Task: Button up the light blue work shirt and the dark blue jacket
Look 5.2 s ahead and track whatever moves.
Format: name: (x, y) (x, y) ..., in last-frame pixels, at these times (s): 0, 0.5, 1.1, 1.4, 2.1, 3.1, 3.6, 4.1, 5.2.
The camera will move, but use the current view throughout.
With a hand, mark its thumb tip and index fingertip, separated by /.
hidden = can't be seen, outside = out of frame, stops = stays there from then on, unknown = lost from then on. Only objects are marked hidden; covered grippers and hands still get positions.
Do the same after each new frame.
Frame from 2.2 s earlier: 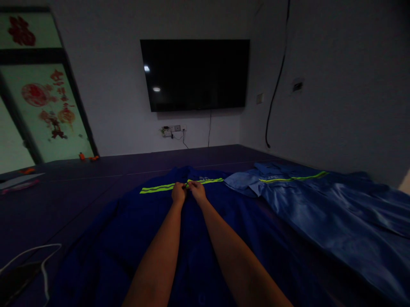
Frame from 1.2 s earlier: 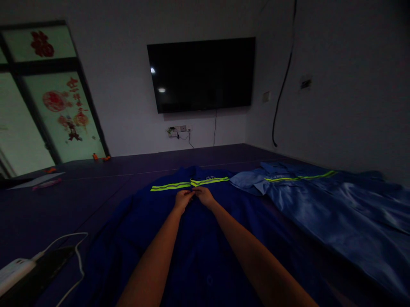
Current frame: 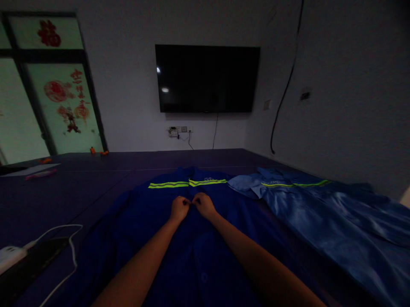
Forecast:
right hand: (195, 203)/(192, 204) (194, 202)/(192, 203) (194, 202)/(192, 203) (194, 202)/(193, 203) (193, 202)/(193, 204) (195, 202)/(191, 202) (195, 202)/(192, 200) (194, 202)/(192, 200) (194, 203)/(188, 194)

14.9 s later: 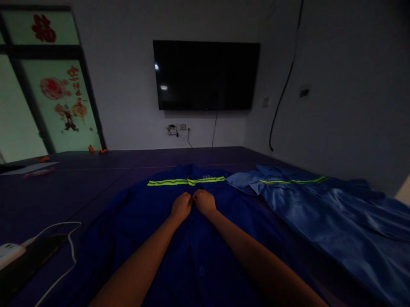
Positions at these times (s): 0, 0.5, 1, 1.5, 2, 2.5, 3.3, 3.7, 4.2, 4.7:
left hand: (191, 200)/(191, 204) (189, 200)/(189, 204) (189, 200)/(189, 204) (192, 202)/(192, 206) (196, 205)/(192, 212) (194, 223)/(192, 231) (190, 226)/(193, 227) (189, 226)/(192, 225) (191, 222)/(193, 226) (192, 222)/(193, 226)
right hand: (195, 198)/(194, 200) (194, 200)/(193, 200) (194, 199)/(193, 201) (196, 200)/(194, 200) (198, 193)/(195, 192) (198, 223)/(197, 224) (196, 223)/(195, 226) (197, 221)/(195, 226) (196, 226)/(196, 225) (195, 225)/(196, 228)

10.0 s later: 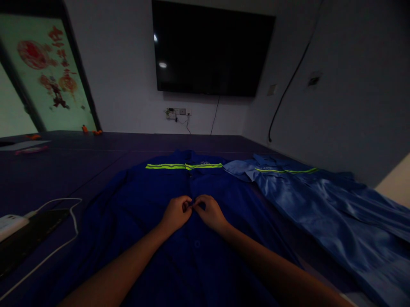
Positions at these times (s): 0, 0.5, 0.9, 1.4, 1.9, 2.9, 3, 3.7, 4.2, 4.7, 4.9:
left hand: (191, 209)/(194, 207) (192, 210)/(193, 208) (192, 208)/(192, 208) (191, 207)/(192, 207) (191, 207)/(192, 206) (191, 206)/(192, 208) (191, 206)/(192, 208) (189, 209)/(191, 205) (189, 208)/(191, 192) (190, 207)/(192, 199) (190, 207)/(192, 205)
right hand: (196, 206)/(193, 208) (196, 207)/(192, 208) (197, 208)/(191, 206) (196, 207)/(191, 206) (196, 206)/(191, 206) (196, 206)/(190, 206) (196, 206)/(190, 206) (197, 208)/(188, 201) (198, 206)/(187, 196) (197, 206)/(189, 203) (197, 206)/(190, 205)

